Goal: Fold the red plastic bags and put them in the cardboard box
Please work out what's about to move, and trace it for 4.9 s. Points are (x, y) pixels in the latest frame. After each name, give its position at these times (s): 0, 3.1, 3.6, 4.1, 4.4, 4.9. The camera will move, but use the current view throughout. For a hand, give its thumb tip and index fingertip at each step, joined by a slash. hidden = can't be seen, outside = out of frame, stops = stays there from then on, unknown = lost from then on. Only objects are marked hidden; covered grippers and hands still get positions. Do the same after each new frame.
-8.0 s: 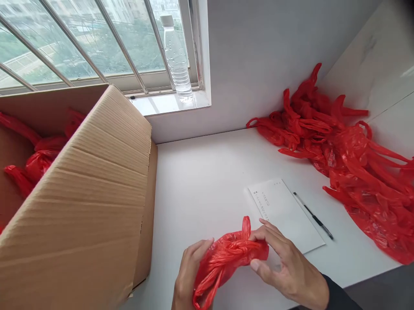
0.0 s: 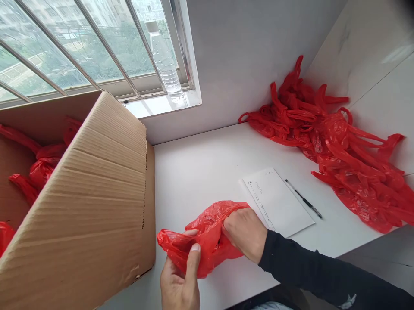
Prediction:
red plastic bag with packets inside: (207, 239) (213, 233) (212, 234) (216, 235) (214, 235) (218, 233)
left hand: (197, 243)/(190, 231) (207, 231)/(205, 234) (206, 232)/(203, 235) (211, 232)/(206, 233) stops
right hand: (233, 228)/(234, 237) (214, 224)/(213, 228) (220, 227)/(216, 228) (224, 225)/(220, 227) (219, 221)/(215, 225) unknown

